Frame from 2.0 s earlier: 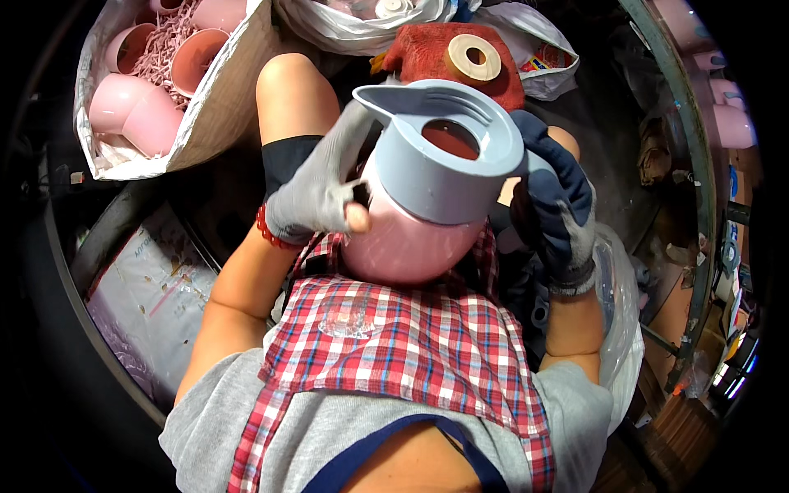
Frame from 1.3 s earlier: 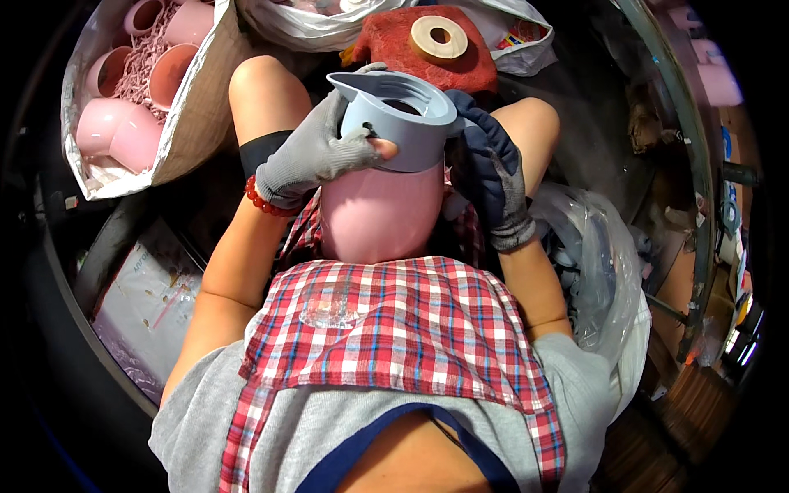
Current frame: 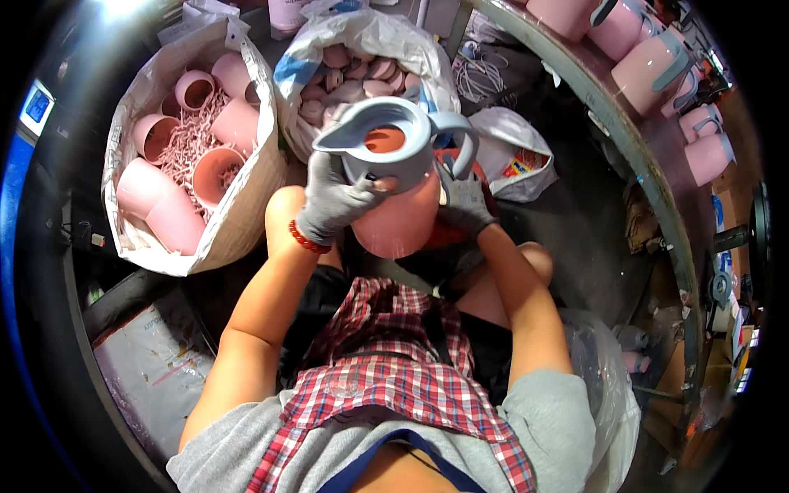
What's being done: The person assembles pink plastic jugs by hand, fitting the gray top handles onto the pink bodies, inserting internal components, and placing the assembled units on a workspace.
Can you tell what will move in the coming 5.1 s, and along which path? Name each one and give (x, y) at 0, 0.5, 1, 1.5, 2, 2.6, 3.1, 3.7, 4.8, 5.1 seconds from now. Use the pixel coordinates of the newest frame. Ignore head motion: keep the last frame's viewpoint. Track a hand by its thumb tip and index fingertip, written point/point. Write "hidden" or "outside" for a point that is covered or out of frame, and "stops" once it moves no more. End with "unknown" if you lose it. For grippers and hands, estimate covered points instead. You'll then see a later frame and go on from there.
pink jug body: (397, 212) (431, 203) (430, 209) (382, 180) (544, 138) (536, 142) (508, 145) (475, 288) (467, 323) (466, 304)
gray jug top with handle: (388, 142) (456, 145) (447, 154) (312, 118) (520, 73) (477, 101) (422, 127) (351, 220) (331, 222) (312, 240)
wooden ring block: (477, 169) (613, 66) (465, 110) (462, 192) (465, 203) stops
pink jug lid: hidden hidden hidden hidden hidden hidden (391, 122) (339, 196) (301, 232) (296, 248)
left hand: (401, 185)/(370, 117) (453, 188)/(431, 111) (441, 200)/(422, 126) (337, 160)/(312, 134) (428, 107)/(406, 87) (408, 97)/(384, 90) (386, 107)/(400, 103) (359, 236)/(375, 182) (299, 161)/(336, 172) (303, 174)/(338, 191)
right hand: (426, 203)/(435, 159) (575, 91)/(607, 39) (459, 130)/(478, 83) (448, 170)/(473, 142) (586, 168)/(573, 151) (578, 175)/(568, 162) (549, 174)/(550, 166) (484, 374)/(480, 342) (465, 398)/(454, 379) (482, 365)/(471, 350)

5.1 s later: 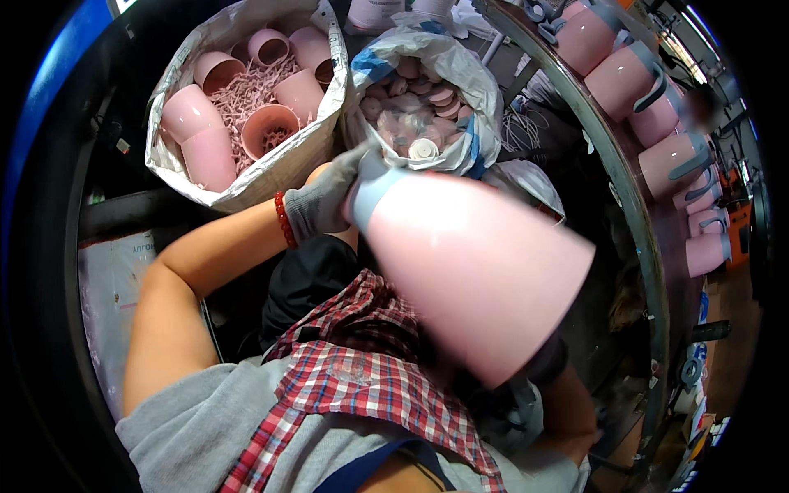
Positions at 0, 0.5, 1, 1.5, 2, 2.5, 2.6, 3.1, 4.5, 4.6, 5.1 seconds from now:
pink jug body: (481, 271) (422, 290) (462, 269) (649, 181) (656, 181) stops
gray jug top with handle: (372, 195) (470, 294) (462, 221) (712, 181) hidden hidden hidden hidden hidden hidden hidden
pink jug lid: (351, 200) (381, 197) (427, 193) hidden hidden hidden hidden hidden hidden hidden hidden
pink jug body: hidden hidden hidden hidden (174, 298) (185, 320) (178, 328) (308, 332) (373, 293) (370, 292) (351, 289)
left hand: (381, 144)/(401, 166) (428, 297)/(487, 245) (416, 234)/(481, 159) (220, 131)/(208, 109) (140, 273)/(124, 274) (181, 287)/(169, 285) (181, 287)/(167, 292) (270, 358)/(251, 330) (379, 216)/(390, 225) (376, 212)/(395, 206) (314, 224)/(365, 215)
right hand: (477, 336)/(473, 317) (480, 242)/(465, 227) (520, 260)/(510, 218) (712, 225)/(712, 206) unknown

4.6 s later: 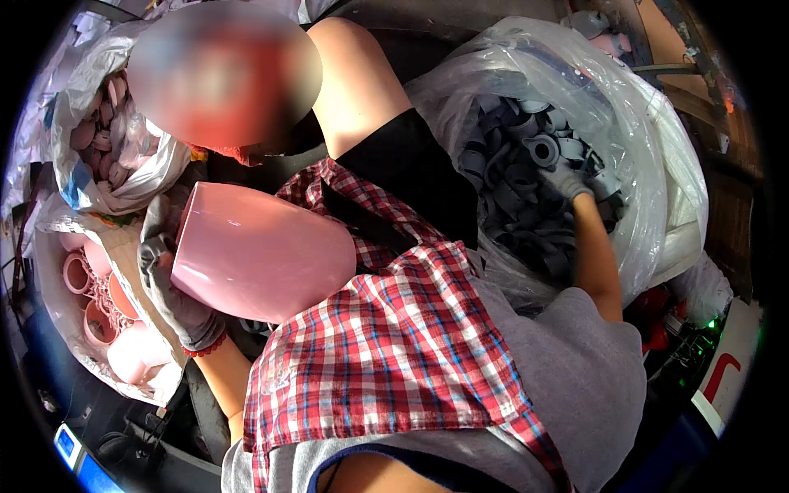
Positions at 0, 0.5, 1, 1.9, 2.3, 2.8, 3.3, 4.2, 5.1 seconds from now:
wooden ring block: (213, 87) (213, 87) (213, 87) (213, 87) (213, 87) (213, 87) (213, 87) (205, 83) (73, 138)
pink jug body: (261, 251) (252, 273) (240, 246) (274, 280) (285, 273) (289, 275) (290, 276) (217, 255) (206, 122)
gray jug top with handle: hidden hidden hidden (199, 221) (211, 217) (216, 228) (218, 225) (132, 243) (168, 104)
left hand: (156, 257)/(162, 216) (164, 333)/(175, 246) (211, 331)/(160, 213) (266, 347)/(180, 229) (273, 336)/(193, 228) (267, 333)/(204, 226) (232, 272)/(193, 199) (146, 295)/(120, 225) (204, 106)/(121, 90)
right hand: (536, 168)/(546, 161) (504, 177)/(505, 161) (518, 175)/(522, 162) (186, 166)/(190, 122) (213, 167)/(217, 130) (215, 185)/(213, 149) (242, 158)/(230, 144) (224, 95)/(194, 60) (121, 114)/(81, 89)

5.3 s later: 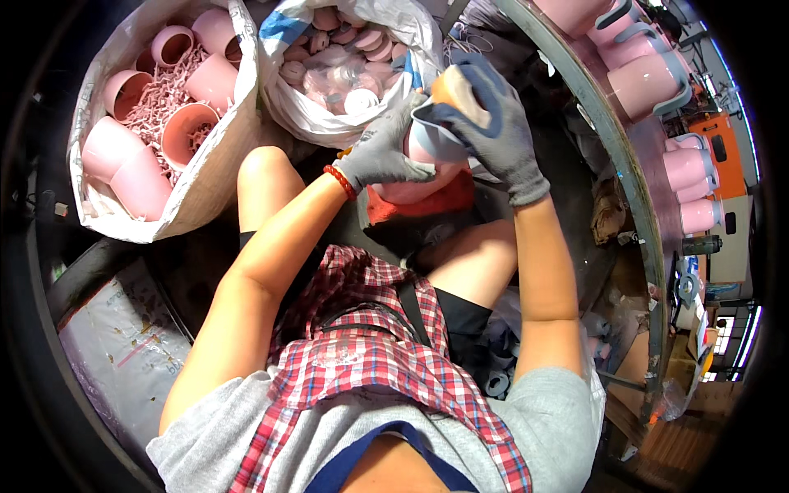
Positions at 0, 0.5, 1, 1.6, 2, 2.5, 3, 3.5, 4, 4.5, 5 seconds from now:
wooden ring block: (459, 96) (432, 147) (439, 153) stops
pink jug body: (417, 180) (314, 90) (506, 111) (502, 114) (496, 107) (484, 103) (467, 127) (470, 164) (456, 217) (435, 139) (420, 262)
gray jug top with handle: (434, 136) (229, 55) (502, 44) (485, 52) (475, 49) (463, 42) (381, 103) (356, 143) (387, 273) (261, 161) (408, 325)
pink jug lid: hidden hidden hidden hidden hidden hidden (337, 103) (325, 136) (291, 138) (246, 144) (274, 145)
left hand: (433, 172)/(429, 97) (258, 78)/(242, 66) (375, 73)/(355, 60) (375, 109)/(351, 87) (372, 106)/(351, 105) (353, 94)/(339, 92) (339, 71)/(359, 74) (313, 96)/(340, 92) (383, 274)/(424, 186) (230, 109)/(262, 79) (377, 318)/(412, 280)
right hand: (448, 113)/(474, 64) (414, 141)/(443, 113) (541, 140)/(525, 120) (541, 139)/(520, 126) (533, 133)/(515, 123) (533, 134)/(516, 123) (509, 156)/(512, 141) (501, 211)/(515, 182) (498, 168)/(467, 150) (474, 205)/(549, 150) (418, 200)/(386, 188)

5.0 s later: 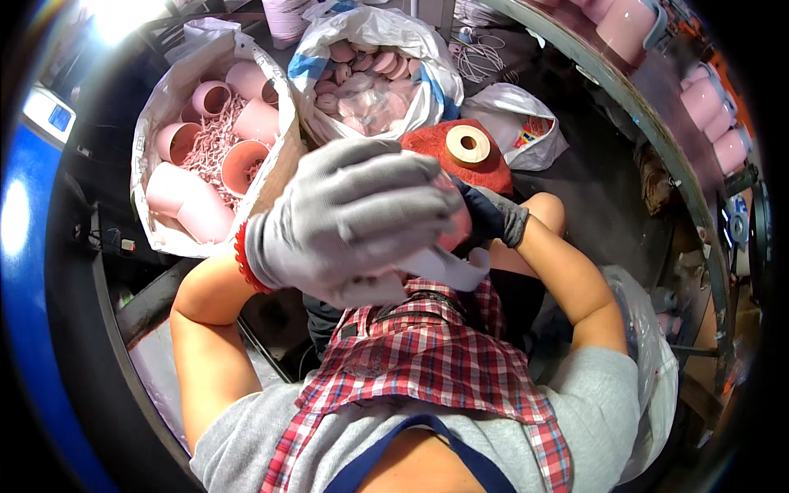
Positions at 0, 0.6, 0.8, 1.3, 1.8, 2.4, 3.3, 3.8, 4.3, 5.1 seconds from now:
pink jug body: (450, 222) (433, 229) (460, 186) (631, 39) (661, 54) (625, 46) stops
gray jug top with handle: (438, 265) (371, 165) (416, 107) hidden hidden hidden (646, 19) stops
pink jug lid: (315, 146) (346, 139) (397, 75) hidden hidden hidden hidden hidden hidden hidden
pink jug body: hidden (207, 308) (207, 308) (207, 308) (206, 302) (189, 301) (404, 283) (374, 257) (449, 249) (398, 247)
left hand: (403, 249)/(425, 211) (352, 125)/(377, 86) (283, 84)/(313, 57) (149, 252)/(143, 249) (206, 324)/(185, 328) (191, 327)/(193, 325) (360, 320)/(338, 304) (323, 235)/(314, 247) (374, 179)/(374, 203) (328, 238)/(370, 207)
right hand: (449, 181)/(422, 178) (442, 194)/(439, 172) (501, 135)/(486, 136) (673, 60)/(667, 48) (669, 47)/(672, 43) (642, 49)/(637, 40) (420, 274)/(432, 251) (444, 50)/(444, 29) (590, 306)/(600, 296) (556, 376)/(589, 346)

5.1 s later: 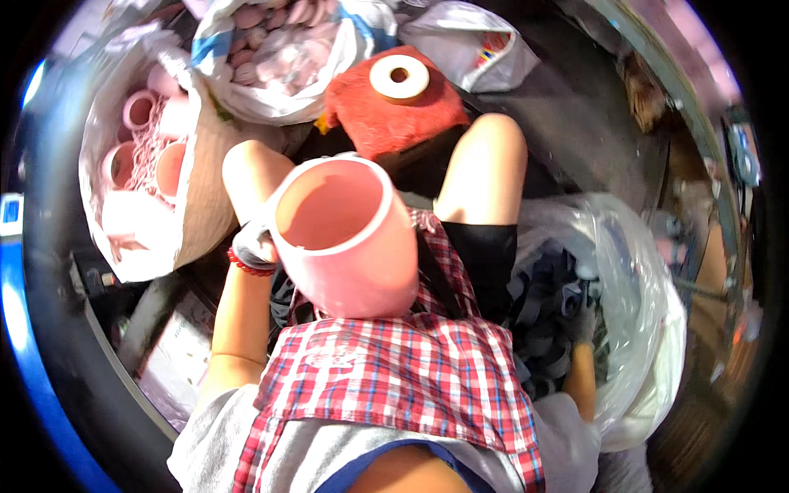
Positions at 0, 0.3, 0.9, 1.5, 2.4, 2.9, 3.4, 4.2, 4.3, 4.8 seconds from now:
wooden ring block: (398, 76) (398, 76) (398, 76) (398, 76) (406, 75) (386, 52) (353, 19) (407, 72) (409, 63) (424, 77)
pink jug body: (345, 237) (357, 223) (387, 261) (397, 276) (366, 259) (383, 115) (399, 117) (321, 110) (309, 103) (469, 17)
gray jug top with handle: hidden (616, 237) (379, 190) (382, 198) (327, 177) (358, 42) (369, 70) (232, 80) (223, 80) outside
left hand: (259, 255)/(306, 191) (304, 281)/(313, 152) (357, 307)/(346, 177) (366, 309)/(352, 183) (317, 224)/(318, 136) (384, 83)/(338, 21) (401, 100)/(360, 18) (264, 113)/(243, 90) (252, 110)/(241, 91) (286, 13)/outside
right hand: (559, 317)/(590, 283) (602, 258)/(641, 224) (443, 266)/(391, 144) (447, 252)/(386, 173) (413, 75)/(416, 33) (438, 61)/(447, 39) (382, 31)/outside (406, 72)/(411, 38) (406, 62)/(408, 34) (505, 9)/(478, 0)

